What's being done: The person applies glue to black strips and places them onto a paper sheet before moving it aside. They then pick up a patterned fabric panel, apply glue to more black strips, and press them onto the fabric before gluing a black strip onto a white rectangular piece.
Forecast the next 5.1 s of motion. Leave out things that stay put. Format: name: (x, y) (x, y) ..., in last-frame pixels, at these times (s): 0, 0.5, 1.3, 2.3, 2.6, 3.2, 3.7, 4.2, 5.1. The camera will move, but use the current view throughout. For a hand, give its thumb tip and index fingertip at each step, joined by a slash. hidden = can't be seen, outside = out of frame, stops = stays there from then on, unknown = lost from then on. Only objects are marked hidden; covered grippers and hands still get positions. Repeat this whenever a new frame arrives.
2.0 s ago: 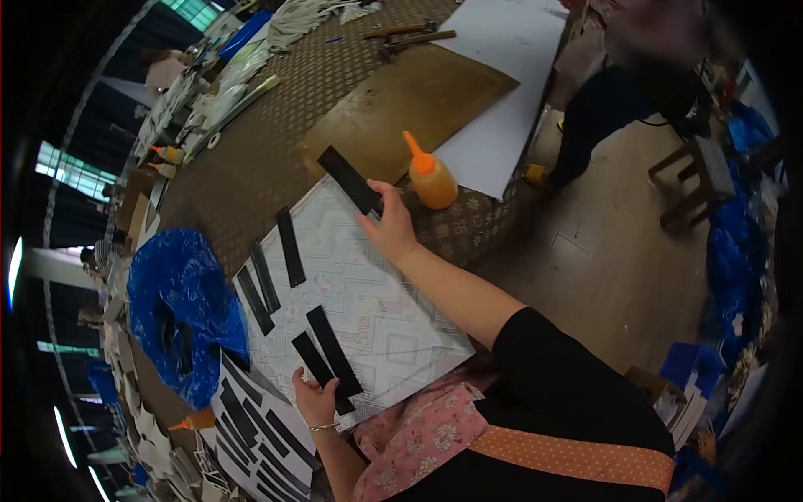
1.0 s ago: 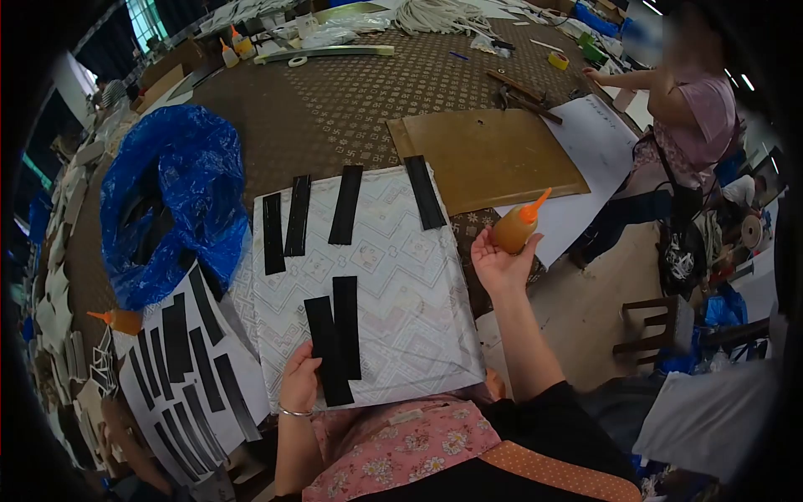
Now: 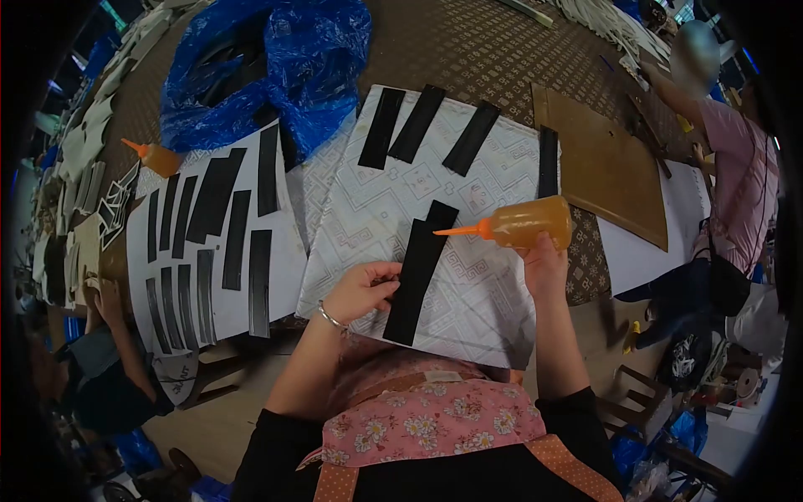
glue bottle with orange nozzle: (524, 225) (524, 233) (499, 237) (611, 235) (606, 233) (586, 258) (539, 261) (531, 231) (504, 295)
black strip: (412, 284) (409, 285) (410, 283) (523, 163) stops
black strip: (432, 243) (432, 243) (432, 243) (432, 243) (432, 243) (403, 254) (401, 257) (414, 277) (414, 277)
left hand: (397, 285)/(406, 272) (396, 284)/(404, 271) (395, 282)/(405, 269) (518, 154)/(515, 140) (446, 249)/(425, 210) (402, 282)/(388, 245) (398, 281)/(395, 263) (401, 288)/(407, 271) (400, 283)/(410, 269)
right hand: (542, 234)/(536, 212) (547, 239)/(536, 219) (520, 241)/(510, 220) (630, 243)/(617, 222) (627, 244)/(613, 222) (611, 270)/(591, 243) (575, 282)/(552, 234) (553, 239)/(547, 219) (533, 296)/(519, 273)

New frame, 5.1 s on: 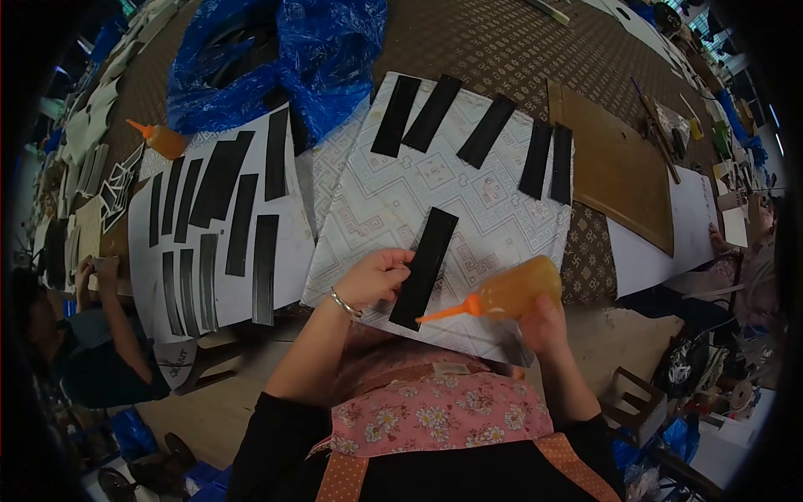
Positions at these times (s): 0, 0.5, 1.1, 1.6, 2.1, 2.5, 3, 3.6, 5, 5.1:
glue bottle with orange nozzle: (514, 291) (521, 226) (594, 244) (601, 236) (600, 235) (600, 233) (598, 233) (598, 233) (564, 248) (567, 250)
black strip: (424, 269) (424, 269) (438, 249) (508, 157) stops
black strip: hidden hidden hidden hidden hidden hidden hidden hidden (330, 247) (313, 240)
left hand: (410, 274)/(420, 260) (408, 271)/(417, 260) (422, 256)/(435, 245) (497, 150)/(500, 138) (371, 219)/(368, 199) (297, 177)/(289, 158) (303, 135)/(300, 117) (292, 125)/(295, 114) (339, 295)/(333, 280) (343, 293)/(329, 263)
right hand: (544, 294)/(530, 269) (541, 231)/(542, 213) (620, 253)/(596, 225) (630, 248)/(610, 222) (626, 245)/(609, 222) (624, 245)/(609, 221) (625, 244)/(608, 220) (625, 244)/(605, 220) (599, 261)/(569, 229) (600, 262)/(571, 231)

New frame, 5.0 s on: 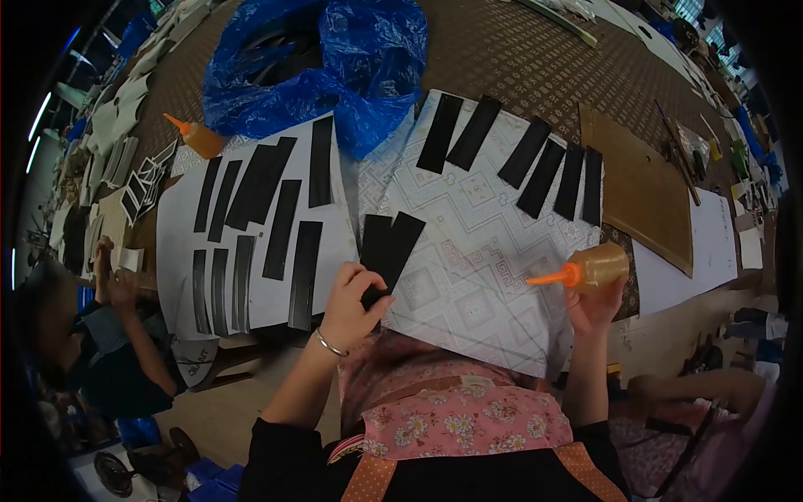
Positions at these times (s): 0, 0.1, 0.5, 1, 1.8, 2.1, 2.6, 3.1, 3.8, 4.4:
glue bottle with orange nozzle: (595, 267) (597, 269) (629, 270) (641, 263) (641, 263) (641, 263) (641, 263) (641, 263) (550, 245) (474, 203)
black strip: (375, 257) (359, 249) (382, 252) (467, 264) (385, 250) (384, 253) (385, 256) (384, 249) (381, 260) (381, 260)
black strip: hidden hidden hidden (498, 273) (417, 272) (417, 272) (418, 264) (414, 274) stops
black strip: hidden hidden hidden (504, 293) (485, 291) (482, 301) (495, 299) stops
left hand: (383, 304)/(378, 289) (386, 302)/(376, 272) (397, 294)/(370, 247) (485, 314)/(483, 288) (390, 293)/(369, 250) (399, 298)/(390, 251) (451, 323)/(455, 275) (420, 316)/(399, 268) (363, 316)/(370, 326) (364, 318)/(369, 325)
right hand: (627, 280)/(600, 250) (627, 281)/(602, 251) (646, 288)/(634, 257) (626, 282)/(606, 264) (472, 265)/(504, 230) (480, 259)/(500, 243) (519, 258)/(533, 236) (651, 276)/(623, 255) (568, 269)/(560, 220) (489, 211)/(495, 189)

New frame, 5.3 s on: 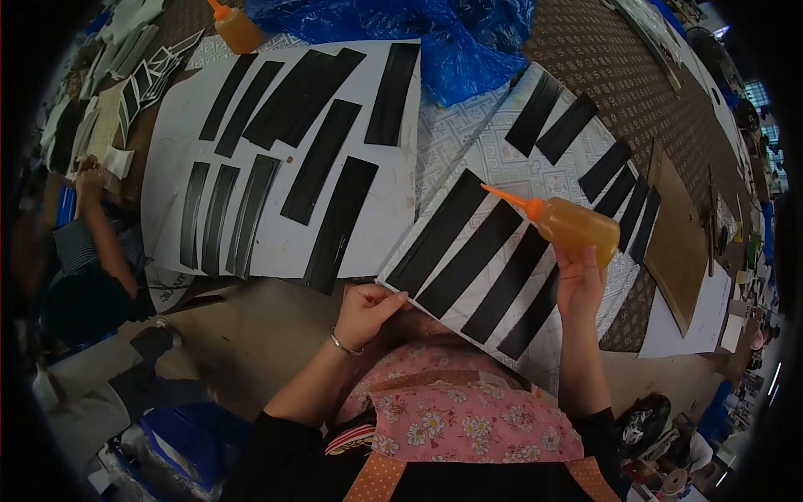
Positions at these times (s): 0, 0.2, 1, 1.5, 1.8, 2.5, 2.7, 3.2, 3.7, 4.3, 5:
glue bottle with orange nozzle: (575, 228) (557, 252) (537, 301) (565, 287) (559, 310) (554, 332) (608, 280) (563, 342) (608, 295) (621, 293) (586, 358)
left hand: (401, 296)/(405, 304) (402, 295)/(405, 304) (422, 309)/(422, 310) (421, 311)/(421, 311) (432, 325)/(433, 320) (466, 341)/(468, 342) (468, 341)/(470, 342) (473, 346)/(476, 341) (499, 355)/(497, 345) (498, 358)/(499, 336) (469, 328)/(474, 321)
right hand: (588, 248)/(594, 223) (572, 271)/(580, 245) (556, 320)/(570, 288) (585, 305)/(594, 279) (584, 326)/(585, 294) (571, 356)/(590, 312) (626, 304)/(635, 280) (588, 364)/(597, 326) (630, 316)/(637, 294) (641, 317)/(648, 298) (603, 388)/(597, 366)

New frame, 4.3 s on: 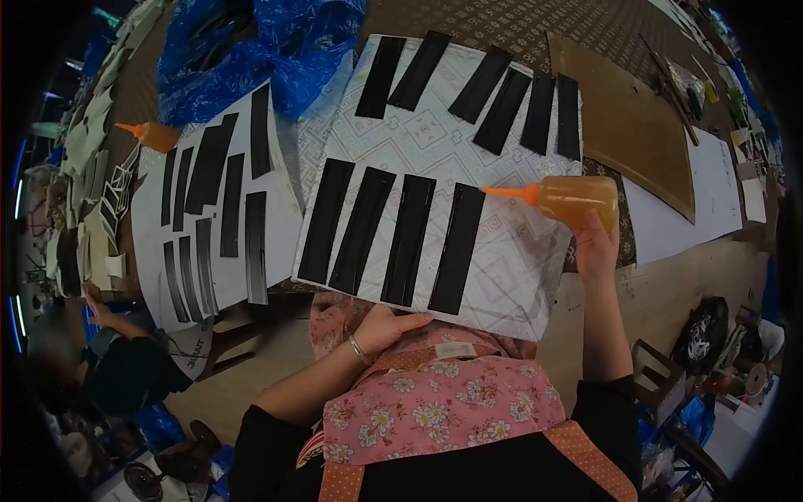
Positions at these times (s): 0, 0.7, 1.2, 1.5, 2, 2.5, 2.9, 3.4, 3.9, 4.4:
glue bottle with orange nozzle: (573, 201) (570, 292) (607, 259) (621, 239) (625, 210) stops
white patterned panel: (445, 182) (444, 172) (433, 167) (433, 167) (433, 167) (432, 159) (451, 140) (464, 126) (469, 118) (485, 118)
left hand: (429, 317)/(430, 295) (390, 296)/(395, 288) (318, 309)/(323, 294) (333, 337)/(338, 327) (304, 332)/(310, 318) (303, 331)/(309, 312) (327, 325)/(332, 300) (302, 307)/(308, 279) (209, 69)/(207, 55) (241, 55)/(241, 28)
right hand: (591, 215)/(598, 191) (590, 316)/(572, 292) (607, 278)/(595, 249) (603, 264)/(594, 246) (572, 269)/(566, 257) (562, 251)/(559, 238) (525, 208)/(521, 197) (521, 215)/(520, 204) (524, 194)/(525, 185) (545, 188)/(548, 182)

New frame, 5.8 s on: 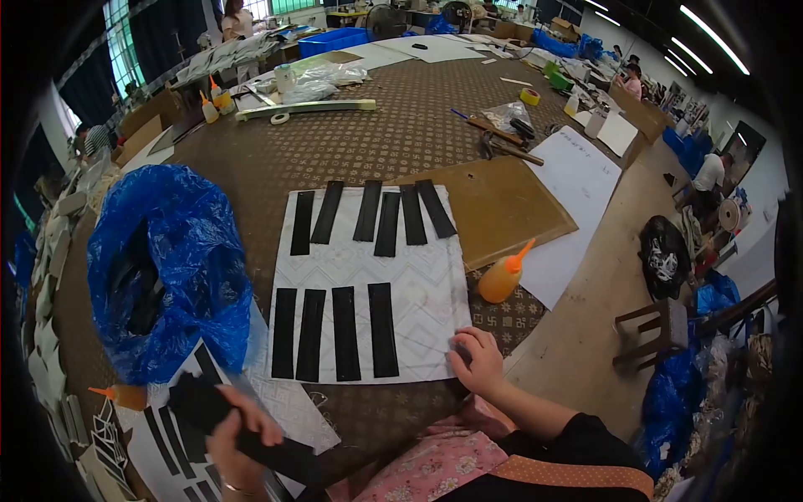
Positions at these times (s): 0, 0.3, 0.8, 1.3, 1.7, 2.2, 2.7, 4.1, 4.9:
glue bottle with orange nozzle: (501, 277) (501, 277) (501, 277) (501, 277) (501, 277) (501, 277) (501, 277) (500, 268) (485, 289)
black strip: hidden hidden hidden (415, 414) (400, 388) (402, 346) stops
black strip: hidden hidden hidden hidden hidden (380, 424) (422, 385) (426, 353) (426, 353)
stack of black strips: (241, 428) (393, 431) (392, 429) (394, 428) (372, 431) (373, 429) (384, 421) (364, 421) (285, 418)
left hand: (232, 414)/(237, 397) (411, 452)/(415, 433) (404, 445)/(410, 426) (410, 440)/(419, 435) (386, 436)/(396, 430) (385, 431)/(394, 424) (401, 429)/(405, 423) (380, 422)/(382, 414) (315, 433)/(263, 423)
right hand: (455, 355)/(460, 339) (431, 388)/(433, 362) (449, 374)/(454, 339) (444, 409)/(440, 387) (410, 337)/(411, 339) (418, 302)/(419, 296) (437, 341)/(432, 336) (508, 268)/(480, 271) (502, 294)/(483, 276)

